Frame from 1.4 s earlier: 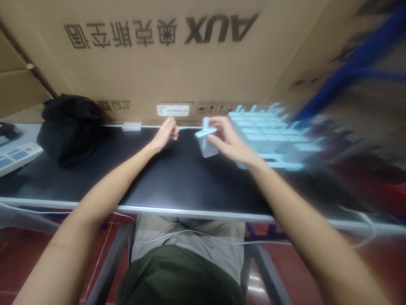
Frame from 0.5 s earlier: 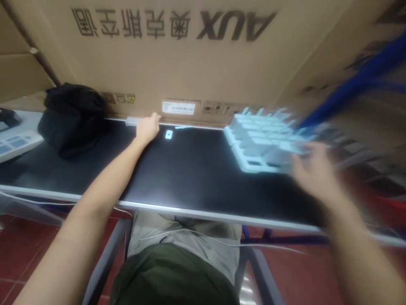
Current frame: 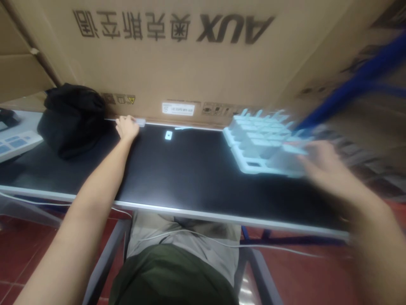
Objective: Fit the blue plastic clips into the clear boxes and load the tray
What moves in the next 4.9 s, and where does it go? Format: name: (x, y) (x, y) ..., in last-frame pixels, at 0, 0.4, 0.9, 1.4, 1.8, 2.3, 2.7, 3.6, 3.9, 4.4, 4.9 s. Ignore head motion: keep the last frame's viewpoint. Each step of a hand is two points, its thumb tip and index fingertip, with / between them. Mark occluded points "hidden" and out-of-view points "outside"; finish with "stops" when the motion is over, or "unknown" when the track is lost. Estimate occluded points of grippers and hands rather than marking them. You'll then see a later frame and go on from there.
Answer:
clear plastic box: (138, 123) (141, 124) (146, 125) (160, 127) (159, 127) (153, 128) (153, 129) (154, 128) (154, 129) (166, 123) (176, 123)
blue slotted lid: (168, 136) (168, 136) (168, 136) (168, 136) (168, 136) (174, 135) (176, 135) (177, 130) (185, 143) (187, 134) (189, 127)
blue plastic stick: (183, 128) (183, 128) (183, 128) (183, 128) (181, 129) (198, 136) (197, 137) (195, 132) (194, 143) (199, 134) (200, 129)
left hand: (134, 124)/(135, 121) (139, 126)/(139, 122) (144, 128)/(143, 123) (160, 129)/(162, 125) (170, 136)/(167, 130) (178, 140)/(171, 138) (178, 136)/(172, 136) (174, 132)/(170, 132) (183, 140)/(180, 136) (168, 131)/(165, 119) (186, 129)/(182, 113)

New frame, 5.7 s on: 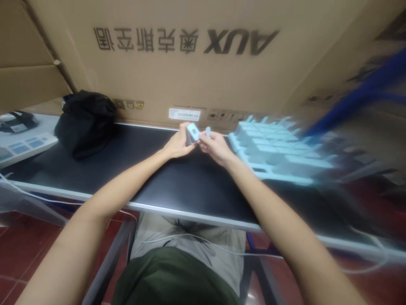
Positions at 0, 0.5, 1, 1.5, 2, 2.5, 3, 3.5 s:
blue slotted lid: (193, 132) (193, 139) (192, 141) (191, 141) (191, 140) stops
blue plastic stick: (208, 133) (202, 136) (200, 137) (204, 133) stops
left hand: (196, 144)/(192, 125) (198, 149)/(197, 130) (196, 147)/(195, 139) (195, 147)/(194, 140) (193, 148)/(193, 134) (194, 149)/(192, 131) (188, 146)/(192, 135) (188, 146)/(192, 135)
right hand: (199, 133)/(201, 139) (193, 132)/(197, 144) (189, 137)/(197, 145) (197, 133)/(201, 141) (206, 125)/(204, 131) (201, 128)/(203, 133) stops

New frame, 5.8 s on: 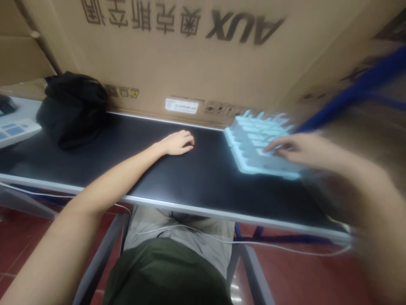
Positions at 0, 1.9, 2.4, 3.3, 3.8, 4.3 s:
blue tray of boxes: (270, 161) (184, 132) (217, 128) (251, 128) stops
blue tray of boxes: (257, 130) (261, 144) (259, 160) (265, 156) (260, 156) (260, 156)
clear plastic box: hidden hidden hidden (292, 165) (306, 164) (273, 158)
blue plastic stick: hidden hidden hidden hidden (330, 153) (299, 141)
blue slotted lid: hidden hidden hidden (295, 157) (313, 157) (285, 151)
left hand: (192, 148)/(192, 146) (164, 140)/(156, 139) (195, 141)/(195, 135) (218, 149)/(222, 141) (223, 155)/(220, 156) outside/(270, 292)
right hand: (277, 150)/(264, 154) (267, 151)/(274, 154) (268, 167)/(286, 174) (274, 165)/(288, 167) (283, 162)/(300, 164) (235, 162)/(259, 148)

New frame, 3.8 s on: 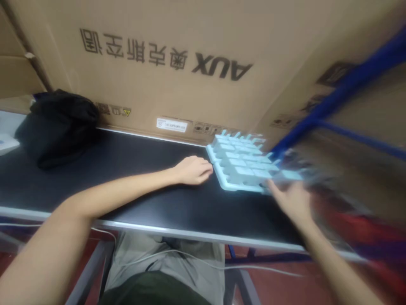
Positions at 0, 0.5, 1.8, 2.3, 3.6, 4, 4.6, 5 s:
clear plastic box: (287, 182) (258, 177) (191, 163) (189, 163) (180, 148) (171, 153) (144, 136) (141, 136)
blue plastic stick: (304, 172) (279, 164) (176, 158) (170, 154) (169, 143) stops
blue slotted lid: (292, 175) (268, 170) (185, 160) (184, 160) (173, 147) stops
left hand: (213, 173)/(210, 174) outside (171, 155)/(170, 154) (164, 151)/(165, 153) (171, 150)/(171, 146) (169, 159)/(172, 152) (141, 144)/(141, 142) (141, 144)/(141, 138)
right hand: (267, 180)/(281, 181) (224, 180)/(245, 167) (186, 167)/(188, 159) (182, 166)/(188, 159) (176, 151)/(182, 140) (178, 163)/(174, 153) (254, 172)/(256, 175) (240, 180)/(251, 183)

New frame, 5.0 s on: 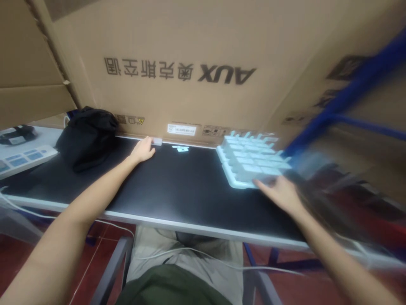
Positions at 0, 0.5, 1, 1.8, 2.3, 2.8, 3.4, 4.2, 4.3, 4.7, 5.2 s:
clear plastic box: (267, 178) (272, 177) (247, 143) (195, 139) (191, 144) (204, 150) (202, 146) stops
blue lid with stick: (270, 170) (275, 168) (249, 130) (189, 139) (185, 144) (184, 146) hidden hidden hidden hidden hidden
left hand: (154, 148)/(153, 143) (168, 158)/(171, 159) (167, 156)/(170, 157) (166, 157)/(169, 158) (167, 156)/(170, 157) (170, 154)/(173, 155) (188, 150)/(189, 150) (183, 147)/(183, 146) (187, 148)/(185, 149) (186, 150)/(184, 151) (180, 149)/(179, 147)
right hand: (252, 180)/(264, 183) (256, 177)/(268, 174) (235, 147)/(242, 141) (189, 145)/(195, 137) (187, 149)/(191, 143) (202, 155)/(203, 148) (201, 144)/(200, 142) (243, 173)/(252, 172) (237, 175)/(250, 181) (235, 176)/(248, 175) (239, 171)/(261, 165)

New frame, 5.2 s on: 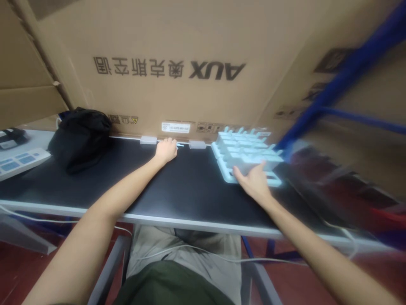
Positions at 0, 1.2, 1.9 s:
clear plastic box: (250, 167) (188, 137) (194, 140)
blue lid with stick: (252, 158) (183, 137) (179, 146)
left hand: (175, 147)/(174, 146) (165, 143)/(168, 141) (169, 145)/(172, 141)
right hand: (233, 166)/(254, 160) (180, 143)/(188, 131) (188, 145)/(190, 133)

